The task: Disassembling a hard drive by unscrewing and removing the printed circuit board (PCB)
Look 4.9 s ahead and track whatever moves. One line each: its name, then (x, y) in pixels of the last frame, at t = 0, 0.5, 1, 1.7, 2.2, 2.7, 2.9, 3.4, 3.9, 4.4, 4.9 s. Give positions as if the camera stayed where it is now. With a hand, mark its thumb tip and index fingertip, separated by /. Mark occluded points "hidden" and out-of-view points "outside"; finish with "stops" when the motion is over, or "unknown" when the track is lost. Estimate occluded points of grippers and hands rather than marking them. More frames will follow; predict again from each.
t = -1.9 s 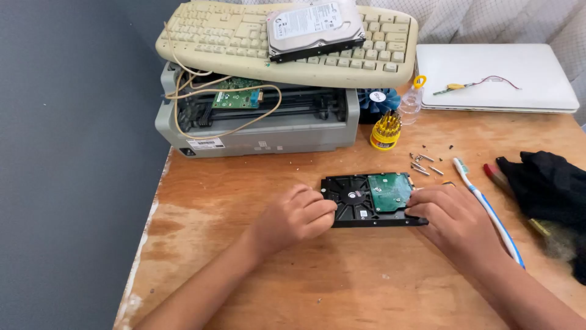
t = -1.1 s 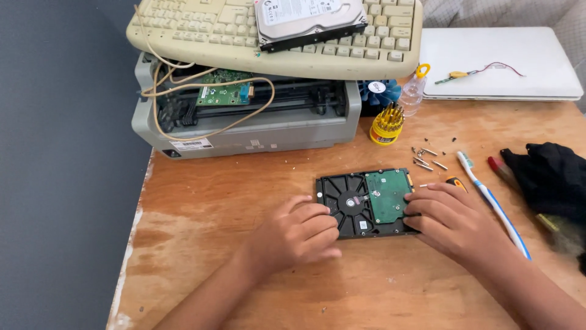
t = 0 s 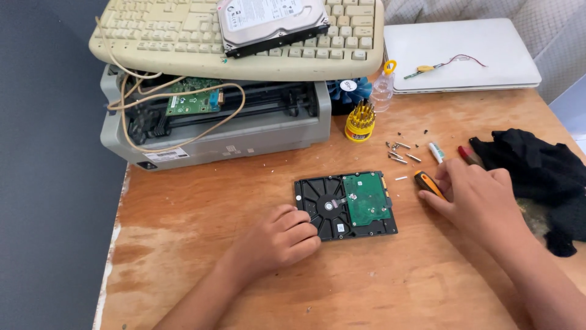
orange and black screwdriver: (431, 190) (424, 162) (397, 140) (392, 130) (382, 131) (368, 137) (379, 145) (399, 154) (382, 140) (376, 141) (376, 140)
left hand: (311, 235)/(313, 242) (337, 242)/(338, 228) (368, 237)/(380, 219) (364, 228)/(379, 218) (364, 227)/(379, 217) (364, 227)/(378, 218) (364, 227)/(378, 217) (383, 166)/(393, 108) (386, 166)/(384, 121) (386, 167)/(391, 118) (391, 163)/(388, 116)
right hand: (423, 195)/(444, 182) (427, 152)/(436, 127) (403, 135)/(423, 126) (404, 137)/(424, 130) (392, 142)/(415, 133) (375, 157)/(392, 132) (383, 156)/(400, 124) (389, 153)/(386, 151) (377, 140)/(408, 145) (396, 147)/(392, 141) (400, 146)/(373, 135)

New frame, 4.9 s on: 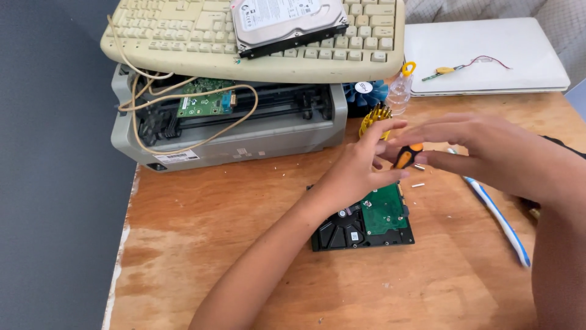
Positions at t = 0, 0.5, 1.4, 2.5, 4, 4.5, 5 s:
orange and black screwdriver: (404, 160) (415, 157) (410, 164) (404, 156) (493, 122) (550, 116) (547, 98)
left hand: (410, 175)/(407, 126) (412, 172)/(403, 123) (408, 178)/(405, 136) (405, 175)/(402, 134) (389, 182)/(403, 169) (382, 153)/(406, 144) (364, 182)/(372, 163)
right hand: (421, 159)/(391, 145) (415, 155)/(402, 134) (406, 143)/(428, 147) (414, 163)/(387, 138) (504, 124)/(490, 98) (563, 119)/(558, 87) (566, 98)/outside

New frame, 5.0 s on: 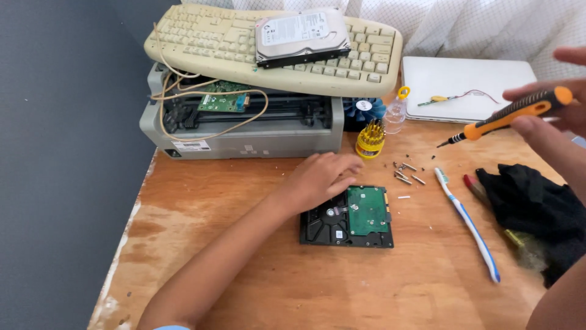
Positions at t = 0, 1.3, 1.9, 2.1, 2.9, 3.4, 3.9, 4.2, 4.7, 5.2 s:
orange and black screwdriver: (504, 117) (376, 162) (344, 162) (352, 160) (360, 162) (355, 161) (362, 161) (360, 162) (358, 163) (350, 163)
left hand: (353, 182)/(362, 167) (340, 191)/(347, 182) (357, 173)/(356, 144) (356, 174)/(357, 157) (353, 177)/(360, 159) (354, 179)/(355, 162) (352, 176)/(357, 157) (358, 180)/(354, 162) (359, 182)/(350, 161) (354, 178)/(353, 150)
right hand: (518, 118)/(552, 53) (384, 157)/(395, 135) (336, 160)/(338, 141) (339, 153)/(357, 150) (355, 146)/(373, 149) (349, 150)/(362, 152) (376, 160)/(362, 164) (355, 145)/(372, 153) (357, 149)/(370, 156) (358, 156)/(354, 152)

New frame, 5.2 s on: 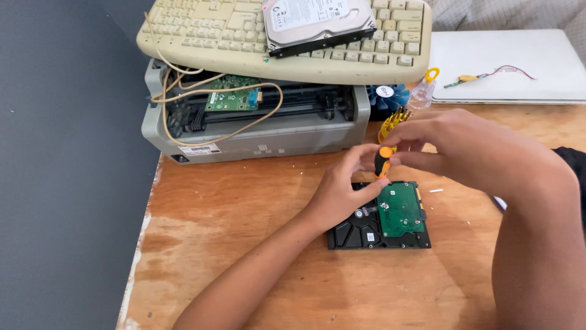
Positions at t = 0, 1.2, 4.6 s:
left hand: (387, 181)/(382, 149) (388, 180)/(385, 168) (351, 179)/(343, 174)
right hand: (395, 159)/(387, 153) (383, 161)/(398, 155) unknown

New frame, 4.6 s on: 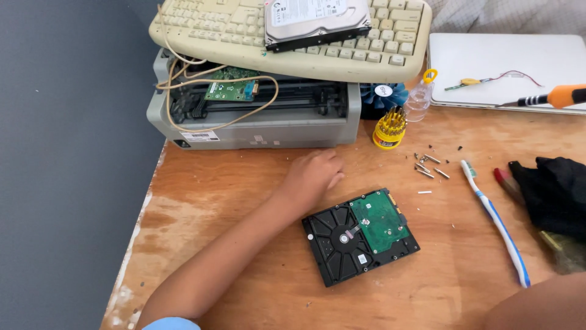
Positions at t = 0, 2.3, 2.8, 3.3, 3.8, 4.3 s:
black hard drive with green circuit board: (361, 237) (367, 210) (376, 204) stops
orange and black screwdriver: hidden (543, 101) (437, 170) (425, 178) (420, 185) (416, 187)
left hand: (342, 178)/(335, 173) (359, 247)/(379, 180) (368, 241)/(384, 199) (366, 239)/(384, 201) (367, 241)/(384, 202) (376, 229)/(385, 199)

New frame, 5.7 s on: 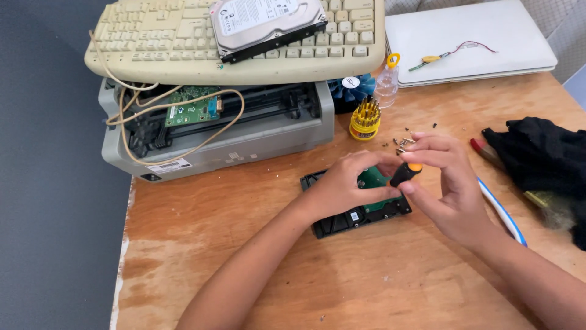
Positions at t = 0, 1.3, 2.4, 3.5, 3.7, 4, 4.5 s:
orange and black screwdriver: (403, 176) (400, 174) (499, 126) (423, 159) (421, 162) (418, 171) (417, 170)
left hand: (397, 193)/(404, 165) (387, 190)/(390, 158) (401, 130)/(405, 132) (366, 191)/(374, 187) stops
right hand: (407, 179)/(407, 157) (400, 172)/(404, 146) (515, 106)/(536, 91) (415, 167)/(434, 138) (410, 174)/(431, 142) (407, 188)/(418, 152) (402, 191)/(420, 156)

